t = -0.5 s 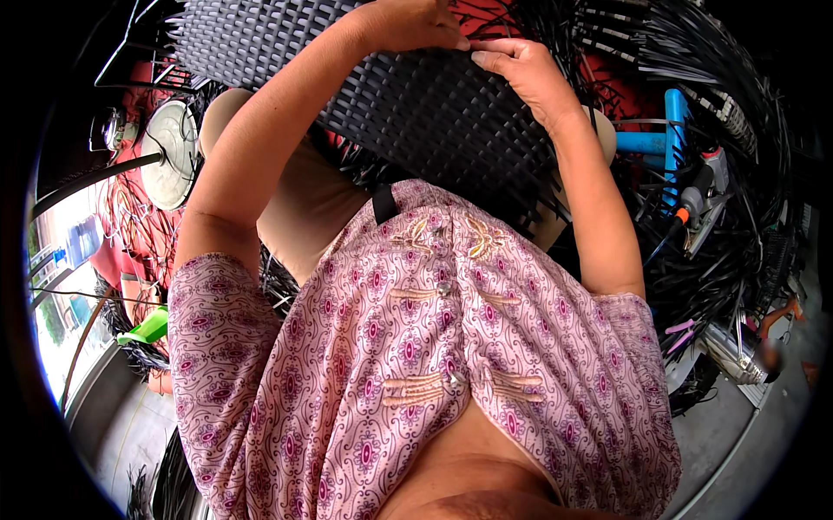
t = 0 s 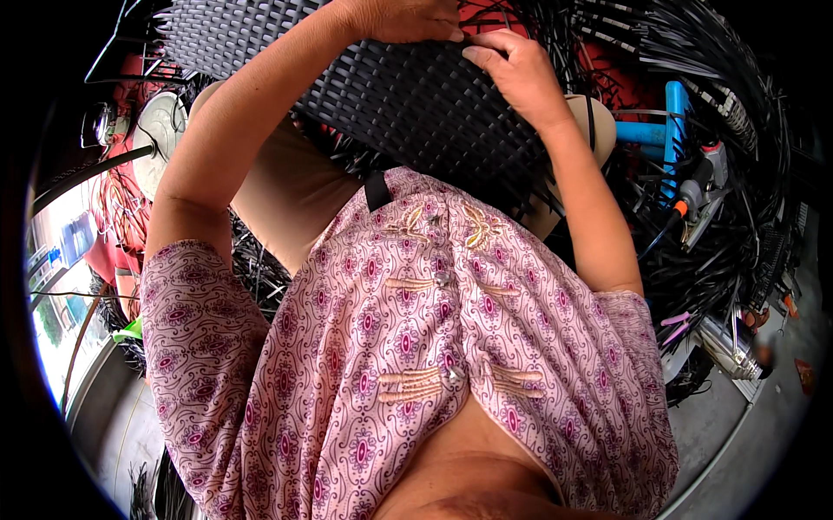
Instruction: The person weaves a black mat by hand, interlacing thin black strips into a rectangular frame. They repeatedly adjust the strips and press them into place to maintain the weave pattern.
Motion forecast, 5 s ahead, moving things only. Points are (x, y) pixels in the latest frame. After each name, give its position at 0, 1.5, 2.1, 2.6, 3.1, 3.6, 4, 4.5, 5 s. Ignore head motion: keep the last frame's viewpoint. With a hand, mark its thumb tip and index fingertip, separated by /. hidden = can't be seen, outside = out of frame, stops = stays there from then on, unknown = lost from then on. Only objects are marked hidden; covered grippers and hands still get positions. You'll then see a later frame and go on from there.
black woven mat panel: (351, 71) (383, 69) (385, 35) (403, 38) (396, 48) (404, 48) (391, 54) (402, 69) (409, 60)
left hand: (457, 42)/(451, 35) (467, 32)/(474, 6) (547, 129)/(579, 59) (602, 182)/(637, 121) (601, 98)/(605, 31) (600, 63)/outside (610, 110)/(616, 44) (589, 177)/(610, 97) (633, 181)/(660, 114)
right hand: (467, 51)/(469, 43) (555, 123)/(556, 120) (545, 124)/(550, 107) (546, 107)/(552, 77) (545, 122)/(543, 105) (551, 127)/(546, 116) (551, 126)/(550, 104) (554, 121)/(550, 99) (560, 122)/(562, 96)

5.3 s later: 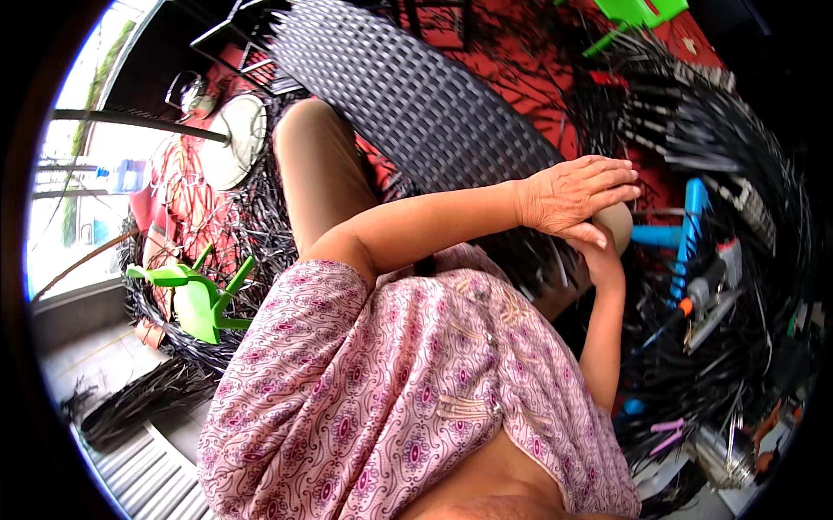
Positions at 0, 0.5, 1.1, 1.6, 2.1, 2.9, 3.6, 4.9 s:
black woven mat panel: (429, 120) (431, 122) (411, 104) (413, 113) (421, 128) (468, 119) (603, 80) (526, 80)
left hand: (605, 251)/(637, 188) (434, 15)/outside (312, 6)/outside (284, 88)/(285, 93) (314, 94)/(304, 92) (405, 130)/(414, 138) (545, 68)/(538, 67) (452, 129)/(455, 119)
right hand: (569, 231)/(570, 216) (573, 247)/(573, 237) (582, 259)/(585, 243) (614, 176)/(622, 151) (529, 155)/(541, 148) (589, 204)/(598, 197) (651, 243)/(648, 242) (562, 127)/(566, 143)

